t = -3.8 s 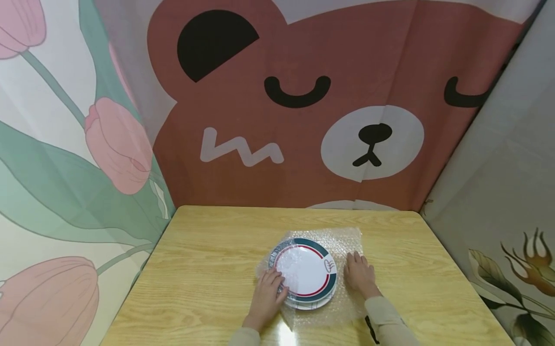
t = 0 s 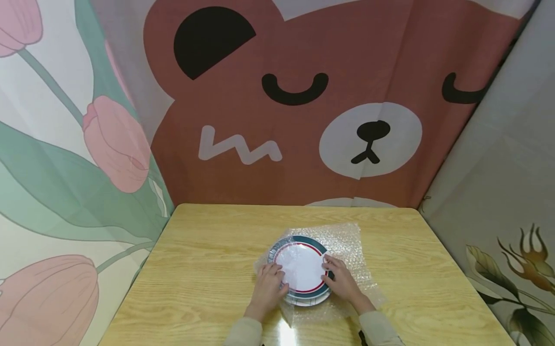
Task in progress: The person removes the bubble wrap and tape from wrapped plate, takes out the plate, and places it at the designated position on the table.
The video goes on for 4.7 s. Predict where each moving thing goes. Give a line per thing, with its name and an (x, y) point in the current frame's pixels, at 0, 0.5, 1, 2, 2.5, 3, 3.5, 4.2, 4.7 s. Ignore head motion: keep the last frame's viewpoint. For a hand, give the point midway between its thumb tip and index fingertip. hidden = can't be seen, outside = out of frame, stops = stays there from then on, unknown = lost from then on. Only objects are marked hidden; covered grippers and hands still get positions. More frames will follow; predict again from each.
left hand: (288, 281) (291, 277) (290, 268) (299, 264) (296, 264) (295, 263) (296, 261) stops

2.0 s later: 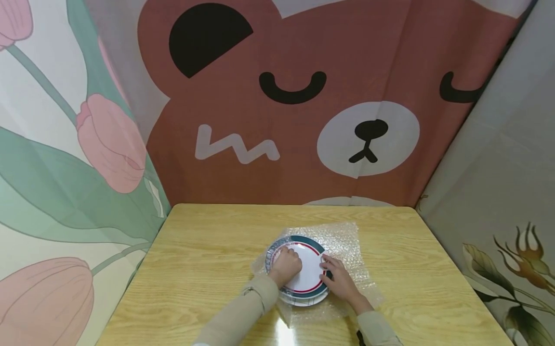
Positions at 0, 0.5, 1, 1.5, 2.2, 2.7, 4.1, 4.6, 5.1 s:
left hand: (297, 264) (295, 264) (294, 263) (294, 261) (295, 258) (295, 258) (293, 253) (289, 251) (285, 249)

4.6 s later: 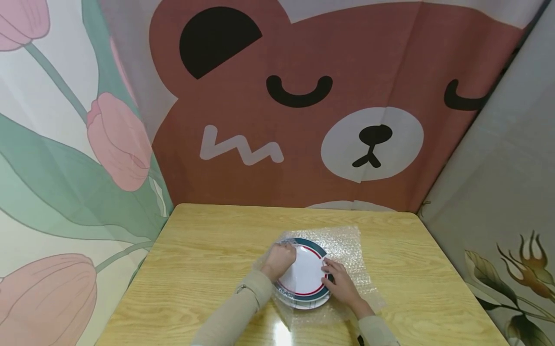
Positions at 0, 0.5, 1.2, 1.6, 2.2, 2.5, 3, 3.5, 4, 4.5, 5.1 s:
left hand: (292, 253) (288, 252) (281, 249) (280, 247) (272, 244) (267, 240) (262, 240) (255, 248) stops

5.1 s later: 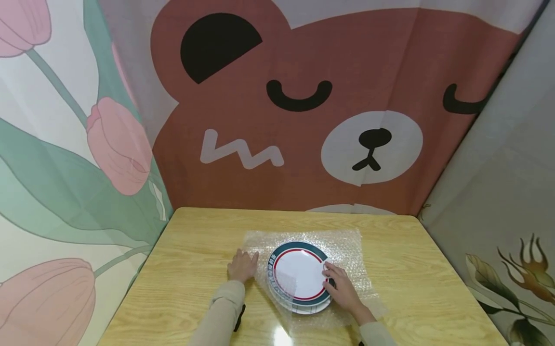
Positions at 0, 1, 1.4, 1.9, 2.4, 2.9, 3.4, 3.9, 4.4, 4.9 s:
left hand: (254, 256) (260, 257) (266, 255) (274, 259) (279, 262) (284, 270) (288, 277) stops

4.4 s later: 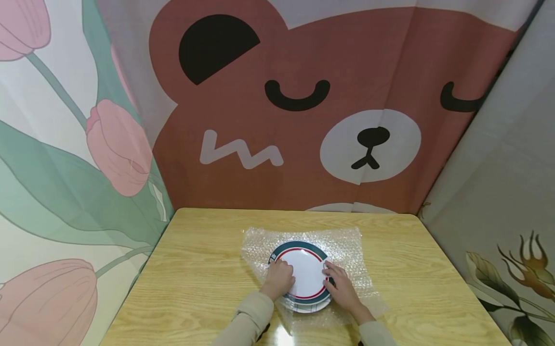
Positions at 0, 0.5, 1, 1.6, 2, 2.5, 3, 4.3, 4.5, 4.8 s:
left hand: (292, 278) (292, 278) (292, 276) (292, 277) (290, 275) (286, 274) (282, 280) (269, 288) (267, 289) (265, 292)

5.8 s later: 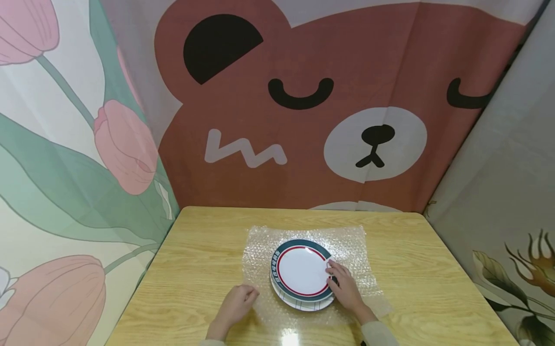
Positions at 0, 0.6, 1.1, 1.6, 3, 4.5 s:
left hand: (256, 298) (252, 301) (251, 311) (254, 310) (279, 290) (279, 295)

